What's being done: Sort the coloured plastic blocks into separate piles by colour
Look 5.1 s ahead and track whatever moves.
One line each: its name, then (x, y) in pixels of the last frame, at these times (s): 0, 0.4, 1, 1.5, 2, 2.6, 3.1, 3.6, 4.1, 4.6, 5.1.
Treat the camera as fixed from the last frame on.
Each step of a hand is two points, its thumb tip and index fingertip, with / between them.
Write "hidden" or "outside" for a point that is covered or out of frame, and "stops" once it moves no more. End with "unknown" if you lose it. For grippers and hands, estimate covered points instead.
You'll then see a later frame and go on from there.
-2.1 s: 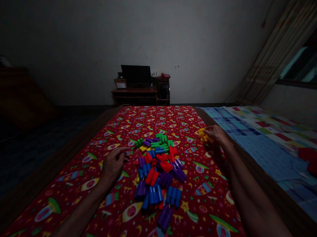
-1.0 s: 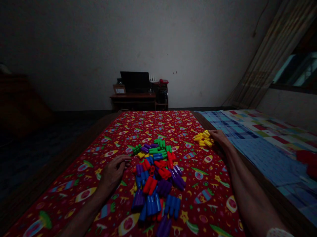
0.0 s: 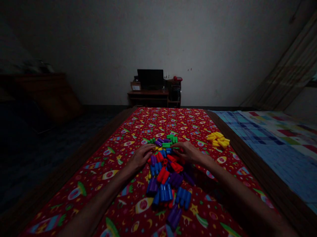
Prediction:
yellow plastic block: (158, 149) (158, 144) (219, 141) hidden hidden hidden hidden hidden hidden hidden hidden
yellow plastic block: hidden hidden hidden hidden (170, 145) (217, 141) hidden hidden hidden hidden hidden
yellow plastic block: (149, 176) (149, 176) (149, 176) (149, 176) hidden hidden hidden (150, 154) (199, 133) (228, 144) (230, 147)
left hand: (152, 152)/(156, 148) (157, 144)/(158, 145) (155, 147)/(157, 148) (164, 148)/(165, 148) (170, 147)/(168, 143) (143, 159)/(145, 159) (150, 174)/(150, 169) (152, 160)/(148, 155) (156, 156)/(157, 146) (144, 152)/(148, 151) (145, 154)/(149, 155)
right hand: (174, 151)/(170, 152) (174, 149)/(168, 145) (215, 134)/(215, 134) (201, 132)/(200, 135) (174, 151)/(169, 146) (217, 144)/(217, 144) (196, 141)/(197, 143) (171, 158)/(169, 160) (202, 133)/(200, 133) (227, 133)/(228, 139) (231, 133)/(233, 139)

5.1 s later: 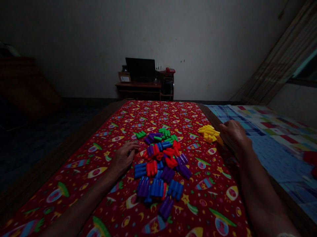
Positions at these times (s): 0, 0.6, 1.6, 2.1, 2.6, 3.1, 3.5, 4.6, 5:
green plastic block: hidden hidden (158, 150) (157, 149) (187, 129) (188, 130) hidden hidden hidden
green plastic block: hidden hidden (166, 150) (166, 150) (166, 150) (164, 148) (176, 132) (186, 131) hidden
green plastic block: hidden hidden (155, 133) (155, 133) (155, 133) (155, 133) (155, 133) (160, 134) (169, 127)
left hand: (135, 149)/(140, 150) (135, 143)/(137, 137) (142, 142)/(147, 145) stops
right hand: (221, 125)/(222, 132) (172, 130)/(169, 127) (178, 131)/(176, 128) (158, 153)/(152, 147) (185, 130)/(185, 126) (165, 152)/(161, 149) (177, 131)/(175, 131) (166, 133)/(166, 135) (170, 130)/(169, 130)

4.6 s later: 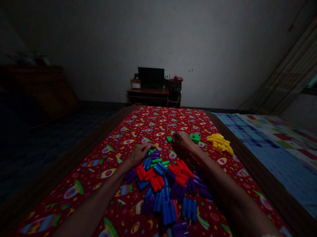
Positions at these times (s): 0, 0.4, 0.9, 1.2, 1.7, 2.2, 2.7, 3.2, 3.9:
green plastic block: (169, 140) (179, 133) (187, 134) (190, 136) hidden hidden hidden hidden hidden
green plastic block: (152, 151) (152, 151) (152, 150) (155, 145) (195, 130) (195, 136) hidden hidden hidden
green plastic block: (157, 161) (157, 161) (157, 161) (157, 161) (157, 161) (157, 161) (176, 136) (194, 136) hidden
green plastic block: (165, 163) (165, 163) (165, 163) (165, 163) (165, 163) (165, 163) (165, 163) (165, 163) (180, 142)
left hand: (152, 146)/(155, 149) (152, 146)/(156, 149) (152, 148)/(153, 144) (155, 142)/(152, 135) (156, 156)/(158, 153) (153, 153)/(154, 150) (152, 157)/(153, 158) (153, 170)/(156, 165) (156, 169)/(156, 165)
right hand: (175, 138)/(174, 140) (179, 135)/(177, 135) (182, 133)/(180, 133) (158, 148)/(159, 151) (196, 129)/(198, 134) (167, 149)/(167, 150) (179, 137)/(179, 139) (179, 144)/(177, 147) (184, 141)/(184, 141)

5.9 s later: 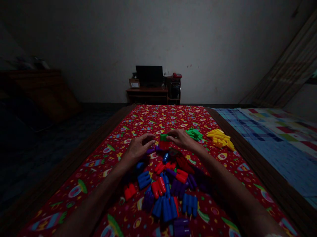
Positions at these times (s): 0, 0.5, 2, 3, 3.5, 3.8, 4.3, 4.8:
green plastic block: (164, 138) (163, 136) (175, 133) (185, 133) (185, 133) (185, 133) hidden hidden
green plastic block: hidden hidden (175, 171) (191, 133) (194, 137) (194, 137) hidden hidden
purple plastic block: (148, 201) (148, 201) (148, 201) (148, 201) (141, 219) (142, 215) hidden hidden
red plastic block: (158, 188) (158, 188) (158, 188) (158, 188) (159, 187) (148, 171) (145, 169) hidden
red plastic block: hidden (160, 146) (147, 151) (147, 151) (147, 151) (147, 151) (147, 151) hidden
red plastic block: (182, 176) (182, 176) (182, 176) (182, 176) (182, 176) (182, 159) hidden hidden
left hand: (157, 141)/(156, 140) (161, 148)/(156, 154) (176, 177)/(180, 164) (159, 144)/(162, 142) outside/(209, 231) (184, 192)/(187, 183) (150, 226)/(164, 204) (152, 150)/(155, 141)
right hand: (167, 139)/(167, 142) (167, 134)/(166, 138) (174, 133)/(174, 136) (192, 128)/(192, 128) (196, 150)/(191, 145) (189, 179)/(185, 161) (182, 154)/(178, 147) (222, 154)/(218, 155)

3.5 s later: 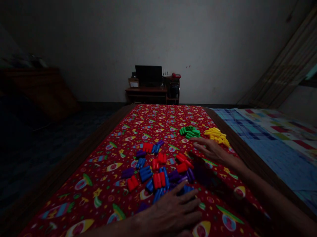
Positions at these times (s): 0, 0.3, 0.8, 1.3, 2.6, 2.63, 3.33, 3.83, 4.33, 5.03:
red plastic block: (159, 180) (149, 165) (146, 164) hidden hidden hidden hidden hidden hidden hidden
red plastic block: (182, 168) (181, 154) hidden hidden hidden hidden hidden hidden hidden hidden
red plastic block: hidden hidden hidden (170, 145) (170, 145) (170, 145) (170, 145) (170, 145) (170, 145) (177, 151)
red plastic block: hidden hidden hidden (180, 152) (226, 150) (226, 150) (240, 163) hidden hidden hidden
left hand: (195, 230)/(204, 217) (182, 185)/(185, 177) (151, 214)/(164, 194) (153, 146)/(156, 138) (153, 152)/(154, 144) (153, 152)/(154, 144) (184, 153)/(180, 145) (161, 143)/(164, 138) (168, 144)/(169, 140) (184, 153)/(186, 154)
right hand: (194, 146)/(189, 142) (187, 173)/(184, 156) (180, 151)/(177, 145) (218, 150)/(214, 151) (224, 152)/(221, 148) (225, 153)/(222, 149) (182, 165)/(175, 160) (227, 155)/(226, 153) (212, 147)/(208, 147) (185, 160)/(181, 150)

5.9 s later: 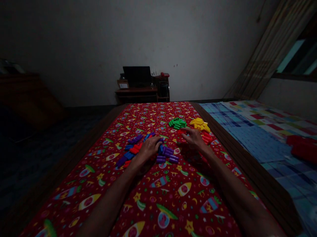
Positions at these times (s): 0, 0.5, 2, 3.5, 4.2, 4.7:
red plastic block: (182, 132) (202, 134) (204, 137) hidden hidden hidden
red plastic block: hidden hidden hidden hidden (143, 148) (168, 149)
left hand: (162, 142)/(163, 141) (151, 139)/(152, 139) (150, 153)/(151, 152) unknown
right hand: (183, 135)/(180, 131) (202, 131)/(201, 133) (210, 134)/(214, 137) (205, 130)/(205, 135) (209, 128)/(207, 131) (170, 145)/(166, 143)

